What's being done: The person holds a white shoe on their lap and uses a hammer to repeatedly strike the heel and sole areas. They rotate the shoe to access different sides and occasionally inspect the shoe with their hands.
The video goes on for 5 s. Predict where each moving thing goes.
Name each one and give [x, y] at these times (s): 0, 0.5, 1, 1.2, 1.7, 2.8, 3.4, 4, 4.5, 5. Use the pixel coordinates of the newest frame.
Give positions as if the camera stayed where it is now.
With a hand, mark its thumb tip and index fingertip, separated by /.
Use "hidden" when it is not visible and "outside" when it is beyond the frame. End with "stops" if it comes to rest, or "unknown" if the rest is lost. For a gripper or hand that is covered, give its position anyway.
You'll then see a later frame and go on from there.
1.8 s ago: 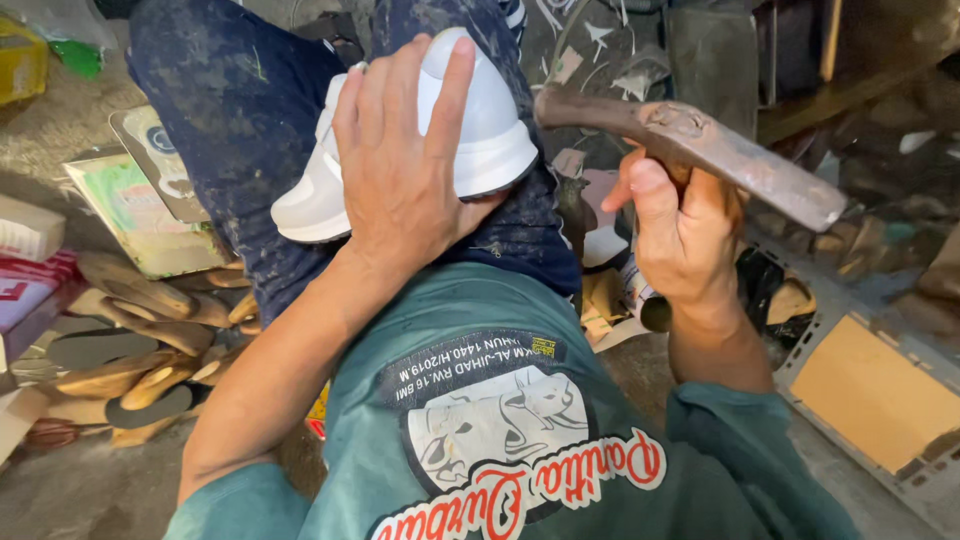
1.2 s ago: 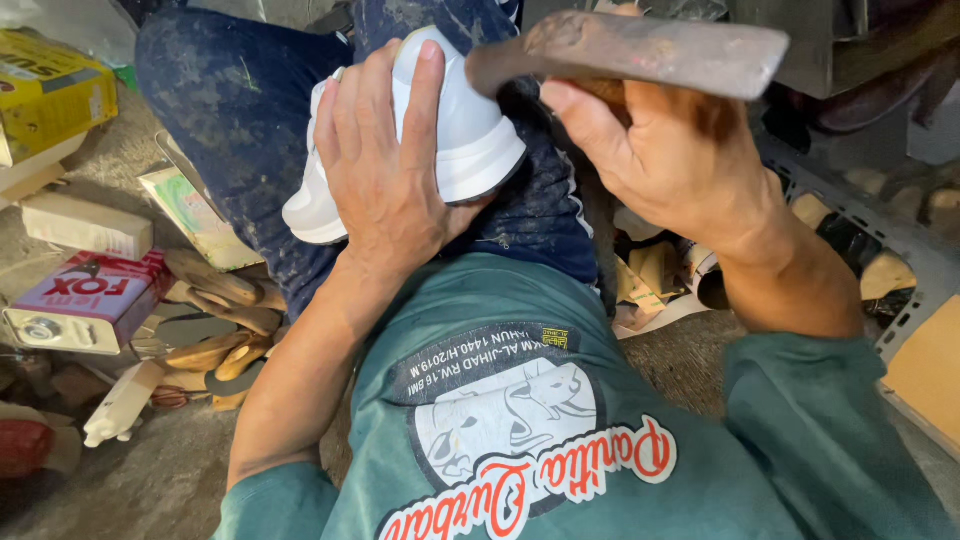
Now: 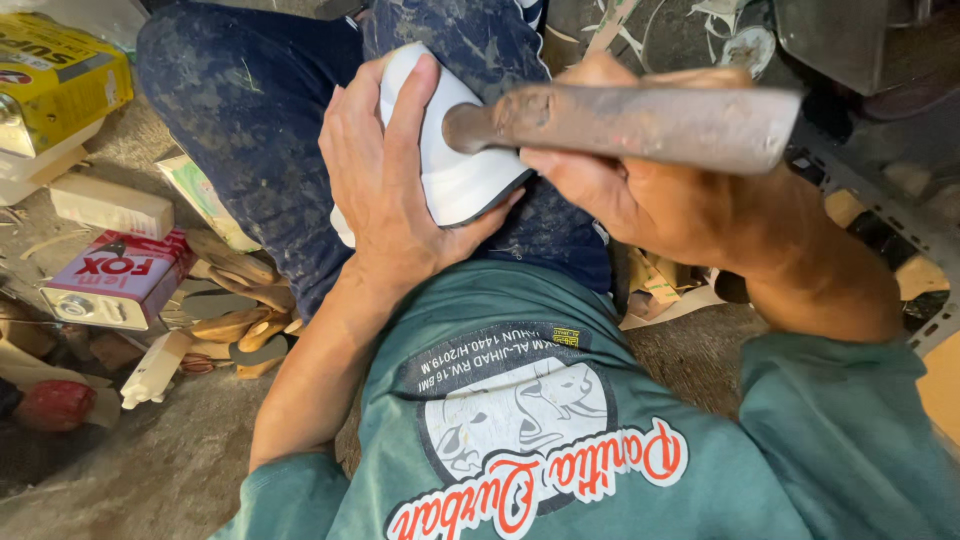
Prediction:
white velcro-strap shoe: [437, 147] [436, 132] [436, 131] [443, 127] [438, 129] [437, 126] [380, 236] [382, 330] [382, 332] [378, 339]
cobbler's hammer with wooden handle: [562, 120] [602, 66] [591, 89] [623, 52] [598, 70] [642, 72] [655, 65] [554, 410] [500, 458] [518, 435]
left hand: [524, 194]/[426, 76] [518, 192]/[417, 68] [520, 189]/[423, 65] [520, 184]/[420, 61] [517, 197]/[427, 67] [516, 194]/[424, 62] [452, 309]/[333, 207] [466, 358]/[378, 309] [453, 355]/[378, 313] [457, 364]/[370, 318]
right hand: [527, 161]/[517, 105] [576, 110]/[575, 65] [549, 134]/[541, 83] [581, 103]/[565, 47] [556, 111]/[545, 77] [592, 117]/[588, 79] [613, 107]/[597, 142] [553, 414]/[511, 386] [491, 493]/[493, 419] [488, 476]/[508, 399]

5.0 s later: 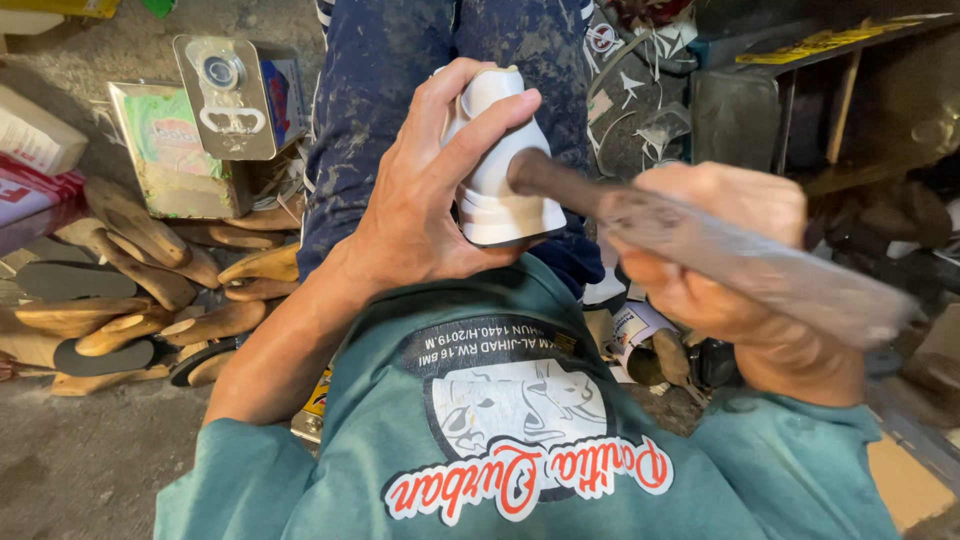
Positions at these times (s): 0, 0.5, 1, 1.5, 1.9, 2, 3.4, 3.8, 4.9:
white velcro-strap shoe: [494, 165] [447, 162] [486, 178] [504, 176] [495, 168] [496, 172] [394, 175] [402, 175] [505, 99]
cobbler's hammer with wooden handle: [657, 225] [637, 162] [712, 215] [654, 229] [638, 255] [632, 216] [505, 245] [578, 212] [643, 198]
left hand: [540, 230]/[531, 107] [493, 241]/[451, 116] [517, 239]/[507, 130] [538, 234]/[526, 114] [527, 237]/[499, 102] [537, 241]/[494, 100] [427, 257]/[369, 152] [438, 250]/[390, 131] [568, 136]/[504, 51]
right hand: [628, 258]/[632, 214] [604, 191]/[615, 171] [660, 229]/[668, 213] [625, 239]/[657, 209] [613, 258]/[618, 237] [611, 231]/[630, 203] [483, 258]/[491, 230] [526, 231]/[541, 200] [602, 232]/[669, 199]

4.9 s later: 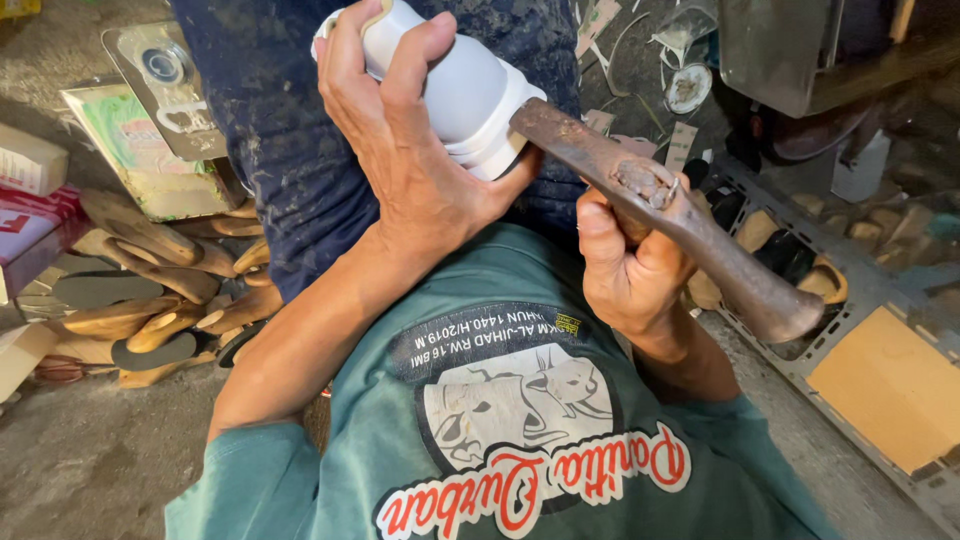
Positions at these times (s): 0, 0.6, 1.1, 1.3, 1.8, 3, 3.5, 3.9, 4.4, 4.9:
white velcro-strap shoe: [454, 90] [457, 86] [448, 90] [449, 89] [446, 93] [442, 105] [441, 101] [448, 97] [449, 91] [459, 73]
cobbler's hammer with wooden handle: [642, 183] [596, 180] [663, 159] [608, 164] [644, 139] [635, 50] [614, 45] [641, 112] [624, 144] [574, 186]
left hand: [543, 116]/[437, 37] [536, 116]/[444, 38] [540, 120]/[436, 41] [535, 119]/[435, 41] [537, 120]/[431, 48] [526, 154]/[420, 87] [527, 155]/[419, 83] [536, 143]/[431, 67] [532, 120]/[442, 46] [545, 103]/[451, 17]
right hand: [596, 227]/[673, 183] [560, 217]/[583, 181] [607, 192]/[623, 163] [566, 198]/[589, 172] [591, 185]/[609, 156] [604, 101]/[591, 125] [583, 100]/[574, 118] [601, 158]/[597, 150] [578, 180]/[610, 141] [552, 200]/[566, 181]

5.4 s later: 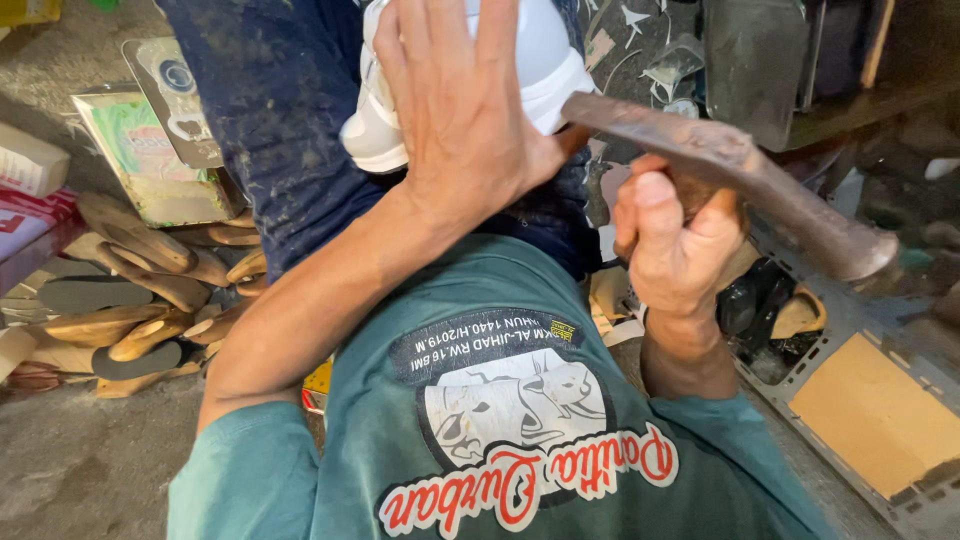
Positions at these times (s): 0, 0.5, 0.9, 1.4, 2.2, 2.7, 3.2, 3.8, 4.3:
white velcro-strap shoe: [502, 78] [527, 81] [517, 72] [510, 68] [507, 65] [511, 65] [401, 185] [351, 217] [260, 255]
cobbler's hammer with wooden handle: [708, 150] [666, 137] [707, 151] [775, 147] [740, 66] [740, 58] [622, 158] [560, 231] [638, 126]
left hand: [604, 105]/outside [610, 99]/outside [610, 126]/outside [592, 135]/outside [587, 136]/outside [587, 136]/outside [471, 278]/[391, 133] [432, 294]/[336, 189] [313, 390]/[139, 285]
right hand: [652, 185]/[643, 180] [622, 174]/[632, 152] [643, 223]/[628, 217] [709, 171]/[670, 190] [692, 100]/[660, 110] [703, 87]/[648, 114] [585, 197]/[581, 161] [514, 264]/[533, 226] [592, 167]/[583, 166]

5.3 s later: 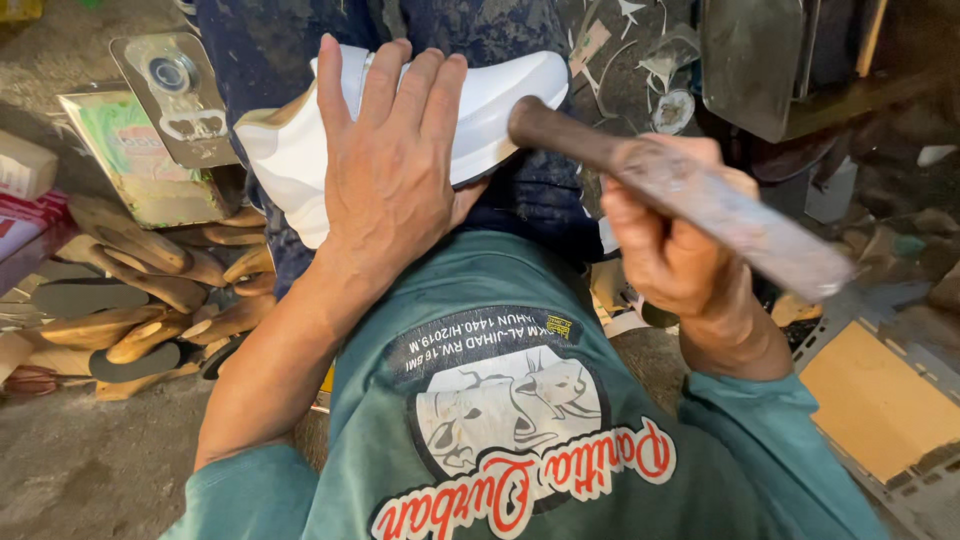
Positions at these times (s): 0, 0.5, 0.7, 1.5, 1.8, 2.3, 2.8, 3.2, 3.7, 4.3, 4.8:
white velcro-strap shoe: [405, 138] [406, 128] [405, 126] [462, 97] [469, 90] [469, 90] [458, 162] [429, 208] [313, 300] [318, 235] [280, 172]
cobbler's hammer with wooden handle: [657, 171] [595, 132] [629, 129] [749, 91] [724, 125] [757, 39] [728, 159] [671, 255] [553, 183] [483, 237] [508, 227]
left hand: [497, 171]/[456, 64] [499, 163]/[455, 63] [499, 161]/[453, 62] [582, 149]/[540, 54] [588, 127]/[548, 54] [566, 135]/[551, 55] [513, 267]/[500, 200] [474, 305]/[463, 243] [330, 424]/[254, 324] [223, 242]/[347, 98] [220, 239]/[242, 148]
right hand: [626, 201]/[626, 174] [568, 159]/[579, 126] [590, 147]/[599, 113] [710, 114]/[687, 120] [702, 144]/[684, 121] [721, 70]/[692, 99] [682, 196]/[675, 193] [613, 290]/[621, 265] [548, 211]/[538, 234] [497, 216]/[506, 195] [481, 261]/[462, 167]

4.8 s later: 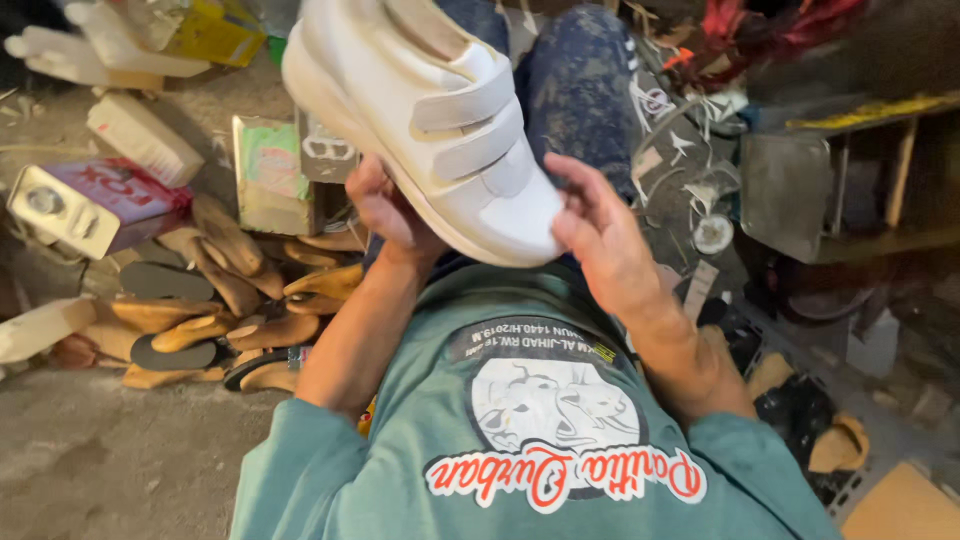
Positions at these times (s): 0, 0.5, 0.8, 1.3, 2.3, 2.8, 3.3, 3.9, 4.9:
white velcro-strap shoe: [432, 132] [553, 116] [561, 99] [565, 89] [554, 93] [558, 97] stops
cobbler's hammer with wooden handle: [572, 240] [596, 234] [598, 236] [750, 118] [663, 95] [653, 158] [723, 61] [663, 53] [688, 93]
left hand: [373, 170]/[412, 112] [539, 196]/[513, 79] [512, 164]/[494, 81] [546, 157]/[528, 79] [541, 160]/[518, 87] [532, 153]/[512, 81] [539, 163]/[516, 91] [546, 159]/[526, 90] [536, 162]/[511, 92]
right hand: [559, 227]/[552, 170] [642, 205]/[661, 231] [589, 263]/[612, 267] [706, 156]/[721, 132] [644, 136]/[636, 117] [625, 185]/[637, 181] [684, 85]/[702, 90] [639, 85]/[670, 117] [659, 120]/[661, 91]

